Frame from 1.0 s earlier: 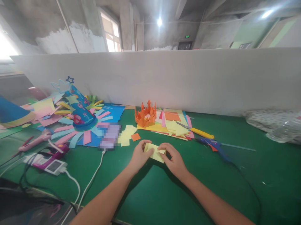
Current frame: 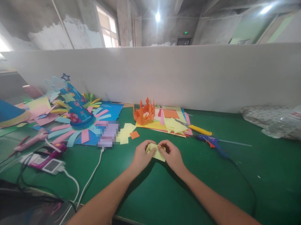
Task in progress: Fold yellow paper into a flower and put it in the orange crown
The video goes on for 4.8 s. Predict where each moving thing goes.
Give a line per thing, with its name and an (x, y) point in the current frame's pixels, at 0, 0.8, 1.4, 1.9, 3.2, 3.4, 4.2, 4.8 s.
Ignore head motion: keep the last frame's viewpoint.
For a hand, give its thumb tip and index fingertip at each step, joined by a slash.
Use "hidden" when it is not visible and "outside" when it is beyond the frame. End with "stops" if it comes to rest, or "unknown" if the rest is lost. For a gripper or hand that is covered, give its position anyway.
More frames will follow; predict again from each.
folded yellow paper: (157, 153) (157, 152) (157, 151) (158, 150) (153, 143) stops
left hand: (155, 149)/(156, 145) (154, 150)/(154, 144) (155, 150)/(155, 145) (158, 150)/(155, 144) (155, 142)/(151, 142) (155, 141)/(151, 141) (157, 145)/(151, 141) (156, 144)/(152, 141)
right hand: (159, 146)/(159, 147) (159, 147)/(160, 144) (162, 147)/(162, 141) (163, 147)/(164, 140) (161, 148)/(159, 149) (160, 148)/(158, 150) (159, 148)/(156, 150) (159, 149)/(154, 146)

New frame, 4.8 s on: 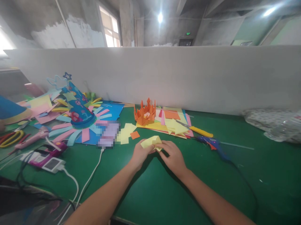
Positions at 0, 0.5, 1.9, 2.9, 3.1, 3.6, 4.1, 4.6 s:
right hand: (160, 150)/(155, 146) (164, 149)/(162, 140) (164, 141)/(160, 139) (158, 146)/(158, 145) (158, 146)/(158, 145) (157, 150)/(159, 138) (157, 149)/(158, 140) (157, 151)/(157, 140)

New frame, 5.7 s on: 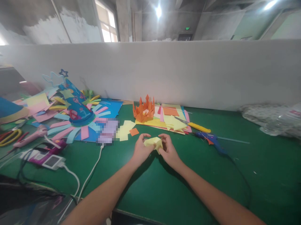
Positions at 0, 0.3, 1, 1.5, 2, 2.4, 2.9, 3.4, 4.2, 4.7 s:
folded yellow paper: (154, 143) (152, 141) (152, 142) (153, 145) (151, 143) (153, 145) (157, 150) stops
left hand: (155, 145)/(150, 137) (154, 142)/(147, 135) (157, 145)/(151, 137) (155, 139)/(154, 141) (152, 137)/(149, 142) (154, 140)/(151, 135) (156, 144)/(153, 144) stops
right hand: (158, 147)/(159, 137) (161, 140)/(157, 138) (158, 142)/(156, 140) (158, 143)/(156, 140) (158, 142)/(159, 146) (159, 143)/(160, 146) (161, 142)/(162, 144) (159, 143)/(158, 146) (160, 139)/(159, 143) (158, 141)/(159, 145)

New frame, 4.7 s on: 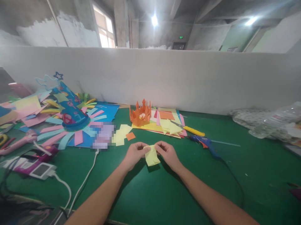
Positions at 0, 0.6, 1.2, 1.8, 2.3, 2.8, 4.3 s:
folded yellow paper: (151, 156) (152, 156) (152, 153) (152, 151) (152, 158) (152, 161) (151, 162)
right hand: (155, 145)/(155, 149) (156, 145)/(156, 149) (157, 144)/(158, 149) (155, 145)/(156, 149) (153, 149)/(153, 152) (151, 150)/(153, 155) (151, 152)/(154, 155)

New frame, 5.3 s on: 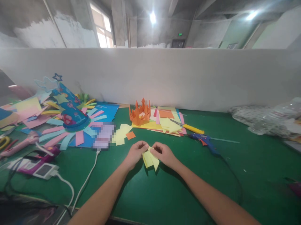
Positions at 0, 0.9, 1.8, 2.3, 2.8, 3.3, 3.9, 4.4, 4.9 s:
folded yellow paper: (150, 159) (151, 157) (153, 163) (154, 171) (157, 173) (154, 173) (153, 167) stops
left hand: (150, 144)/(148, 148) (152, 148)/(149, 148) (153, 154)/(149, 155) (156, 162)/(152, 162) (157, 170)/(155, 166) (155, 166)/(153, 163) (156, 166)/(152, 162) (155, 164)/(153, 160) (153, 166)/(153, 161)
right hand: (150, 149)/(153, 153) (150, 151)/(155, 156) (156, 158)/(154, 160) (158, 164)/(159, 163) (158, 167)/(161, 166) (157, 163)/(160, 165) (158, 163)/(161, 164) (156, 160)/(158, 163) (154, 161)/(159, 164)

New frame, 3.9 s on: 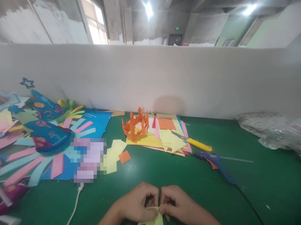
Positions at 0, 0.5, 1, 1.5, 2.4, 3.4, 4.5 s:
folded yellow paper: (153, 218) (152, 217) (151, 215) (151, 218) (151, 223) (157, 199) (158, 176)
left hand: (157, 217)/(152, 210) (156, 214)/(154, 206) (154, 215)/(153, 207) (154, 214)/(152, 208) (155, 216)/(152, 209) (157, 187)/(151, 188) (151, 173)/(151, 172)
right hand: (160, 210)/(164, 212) (157, 210)/(160, 210) (155, 208)/(161, 210) (155, 208)/(161, 210) (157, 210)/(162, 211) (161, 183)/(162, 189) (161, 164)/(161, 166)

